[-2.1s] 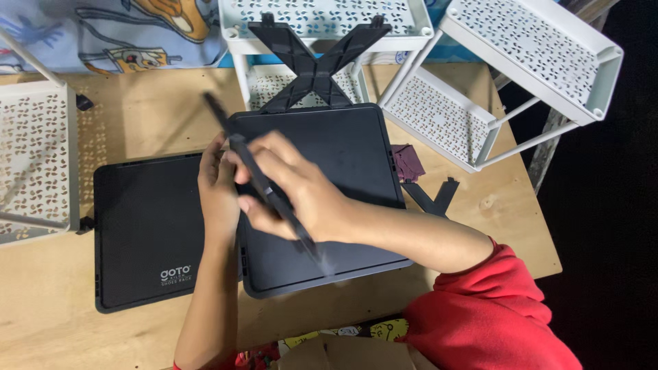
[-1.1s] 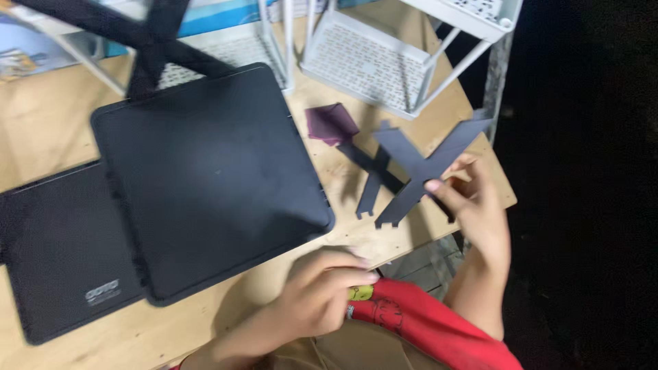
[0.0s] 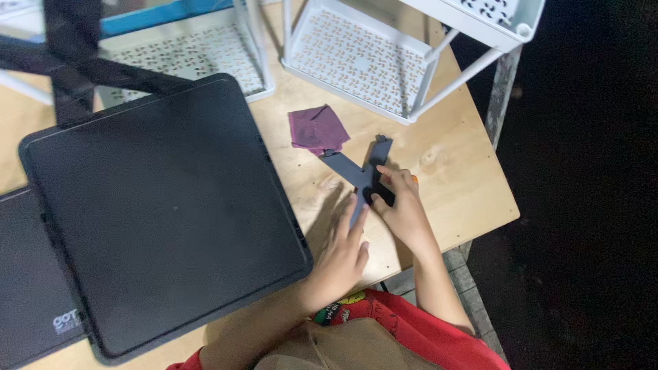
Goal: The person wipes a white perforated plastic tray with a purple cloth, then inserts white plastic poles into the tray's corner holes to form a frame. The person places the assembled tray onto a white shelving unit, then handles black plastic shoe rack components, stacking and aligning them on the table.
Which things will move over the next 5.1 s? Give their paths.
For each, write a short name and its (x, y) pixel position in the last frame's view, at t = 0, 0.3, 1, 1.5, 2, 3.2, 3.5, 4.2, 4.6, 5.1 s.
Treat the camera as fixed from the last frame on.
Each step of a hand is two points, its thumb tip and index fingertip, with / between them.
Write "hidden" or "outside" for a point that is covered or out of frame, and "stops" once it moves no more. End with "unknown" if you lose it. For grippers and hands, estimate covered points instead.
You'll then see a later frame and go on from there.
black X-shaped plastic brace: (72, 67) (72, 67) (72, 67) (72, 67) (125, 85) (160, 80) (140, 84) (176, 48) (215, 95) (430, 178)
left hand: (367, 243)/(365, 203) (348, 295)/(348, 236) (132, 272)/(94, 222) (170, 206)/(133, 161) (173, 209)/(132, 166) (199, 221)/(135, 164) (200, 220)/(136, 163) (193, 220)/(128, 160) (177, 216)/(128, 165) (227, 328)/(234, 298)
right hand: (375, 198)/(378, 167) (336, 201)/(333, 172) (295, 219)/(286, 162) (171, 138)/(160, 39) (139, 127)/(135, 106) (149, 107)/(174, 108) (130, 118)/(138, 99) (161, 73)/(168, 73) (227, 151)/(194, 49) (411, 191)/(428, 150)

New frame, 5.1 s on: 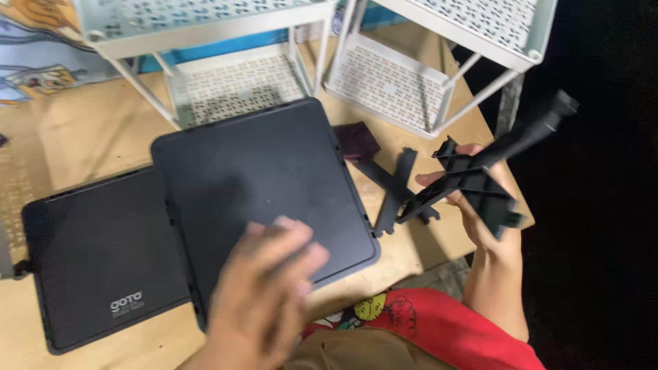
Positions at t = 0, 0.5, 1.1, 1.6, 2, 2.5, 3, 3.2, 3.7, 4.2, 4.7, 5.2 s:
black X-shaped plastic brace: (465, 172) (444, 203) (396, 197) (393, 198) (395, 188) (382, 191) stops
left hand: (299, 281)/(312, 249) (421, 292)/(439, 266) (401, 267)/(398, 229) (398, 269)/(390, 231) (417, 277)/(421, 236) (323, 322)/(354, 314) (162, 296)/(116, 275) (166, 296)/(162, 260) (216, 317)/(190, 272) (201, 330)/(203, 282) (195, 308)/(199, 294) (199, 299)/(205, 285)
right hand: (445, 187)/(459, 152) (453, 217)/(453, 207) (405, 205)/(411, 200) (397, 205)/(411, 200) (399, 196)/(404, 181) (326, 235)/(319, 220) (201, 341)/(178, 296) (191, 369)/(153, 304) (212, 351)/(169, 312) (205, 356)/(183, 323) (203, 354)/(172, 322) (194, 352)/(162, 329)

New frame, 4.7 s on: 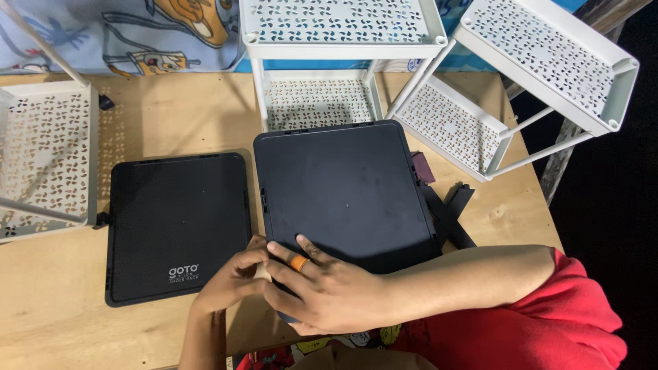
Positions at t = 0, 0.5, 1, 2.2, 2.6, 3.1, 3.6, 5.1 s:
left hand: (268, 285)/(270, 274) (276, 277)/(281, 266) (282, 256)/(279, 222) (356, 285)/(394, 249) (353, 288)/(391, 243) (351, 289)/(388, 243) (352, 294)/(390, 241) (398, 177)/(396, 133)
right hand: (291, 324)/(274, 287) (287, 319)/(269, 290) (439, 234)/(450, 195) (411, 247)/(417, 226) (409, 248)/(415, 227) (412, 252)/(411, 228) (417, 244)/(407, 231) (400, 197)/(399, 174)

